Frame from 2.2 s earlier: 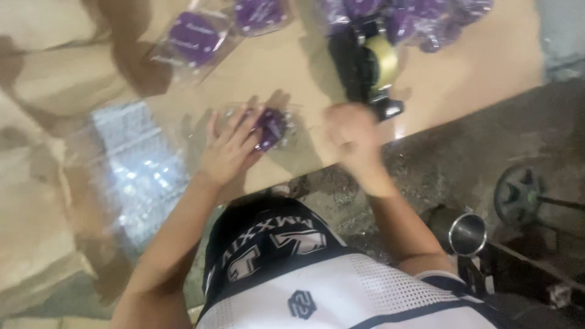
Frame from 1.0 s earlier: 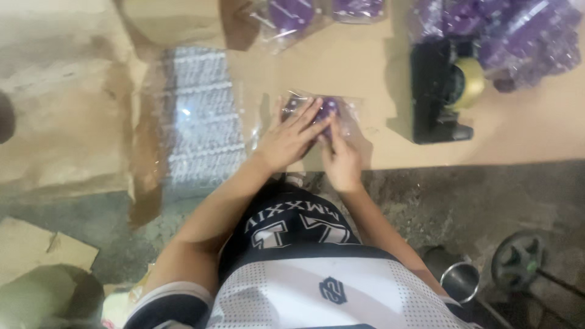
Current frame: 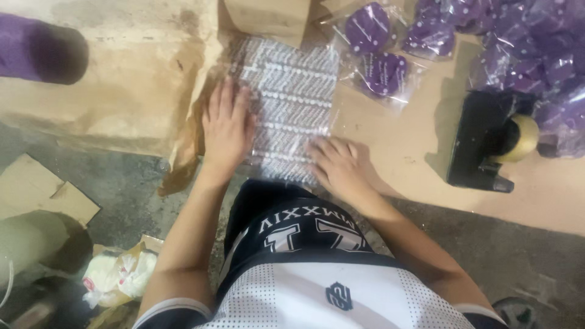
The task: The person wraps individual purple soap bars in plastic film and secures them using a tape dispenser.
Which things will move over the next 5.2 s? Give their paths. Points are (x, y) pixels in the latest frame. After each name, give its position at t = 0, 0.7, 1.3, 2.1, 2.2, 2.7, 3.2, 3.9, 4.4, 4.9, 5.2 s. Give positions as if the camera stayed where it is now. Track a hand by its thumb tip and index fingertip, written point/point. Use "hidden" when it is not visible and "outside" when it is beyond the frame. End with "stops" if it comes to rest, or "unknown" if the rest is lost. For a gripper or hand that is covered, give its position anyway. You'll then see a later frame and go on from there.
purple soap bar: (37, 51) (37, 51) (37, 51) (37, 51) (37, 51) (37, 51) (100, 92) (356, 119) (339, 123) stops
clear printed plastic film sheet: (297, 114) (265, 102) (294, 118) (322, 123) (337, 124) (362, 129) (369, 149) (338, 108) (324, 114) stops
stack of printed plastic film sheets: (279, 110) (249, 94) (252, 109) stops
left hand: (255, 117)/(247, 85) (235, 80)/(219, 66) (221, 74)/(215, 56) (299, 147)/(304, 103) (318, 169)/(334, 136) (336, 181)/(350, 152) (341, 184)/(355, 158) (322, 180)/(348, 160) (316, 175)/(322, 164) (336, 152)/(351, 103) (340, 149)/(333, 94)
right hand: (306, 167)/(304, 139) (256, 131)/(257, 97) (297, 163)/(306, 117) (349, 116)/(345, 98) (361, 107)/(359, 91) (109, 141)/(58, 77) (116, 119)/(107, 49) (342, 141)/(373, 91) (343, 191)/(351, 139) (353, 182)/(344, 171) (352, 173)/(347, 166)

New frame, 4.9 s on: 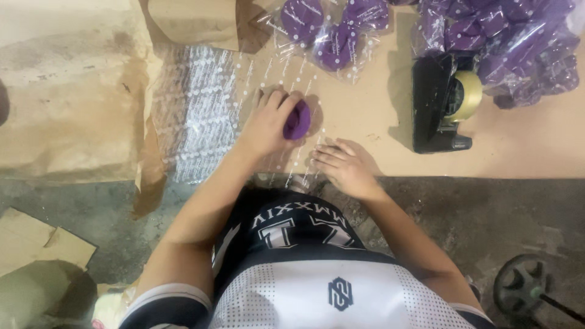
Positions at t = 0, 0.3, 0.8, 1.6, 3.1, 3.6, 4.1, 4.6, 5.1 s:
purple soap bar: (295, 120) (293, 117) (302, 117) (300, 117) (328, 135) (327, 132) (329, 136) (317, 130) (314, 118)
clear printed plastic film sheet: (279, 114) (281, 114) (283, 103) (287, 108) (333, 133) (332, 129) (335, 130) (319, 127) (314, 120)
left hand: (300, 144)/(301, 93) (301, 140)/(281, 88) (299, 168)/(303, 131) (299, 155)/(311, 126) (307, 172)/(319, 139) (307, 176)/(322, 137) (321, 136)/(318, 122) (304, 130)/(329, 109) (306, 127)/(311, 99)
right hand: (325, 170)/(314, 161) (322, 161)/(315, 156) (323, 109)/(322, 100) (300, 97)/(300, 92) (440, 182)/(435, 187) (331, 133)/(342, 109) (333, 148)/(356, 138) (315, 141)/(335, 109) (323, 142)/(330, 131)

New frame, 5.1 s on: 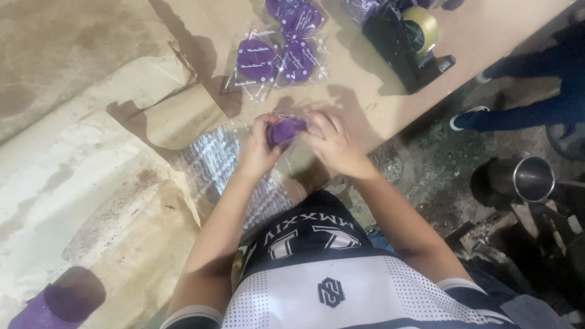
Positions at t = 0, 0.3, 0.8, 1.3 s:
clear printed plastic film sheet: (286, 133) (288, 131) (285, 133) (288, 147)
left hand: (285, 142)/(272, 118) (287, 139)/(268, 120) (287, 144)/(288, 129) (281, 136)/(281, 124)
right hand: (307, 144)/(304, 133) (312, 139)/(312, 121) (301, 146)/(294, 139) (290, 134)/(287, 125)

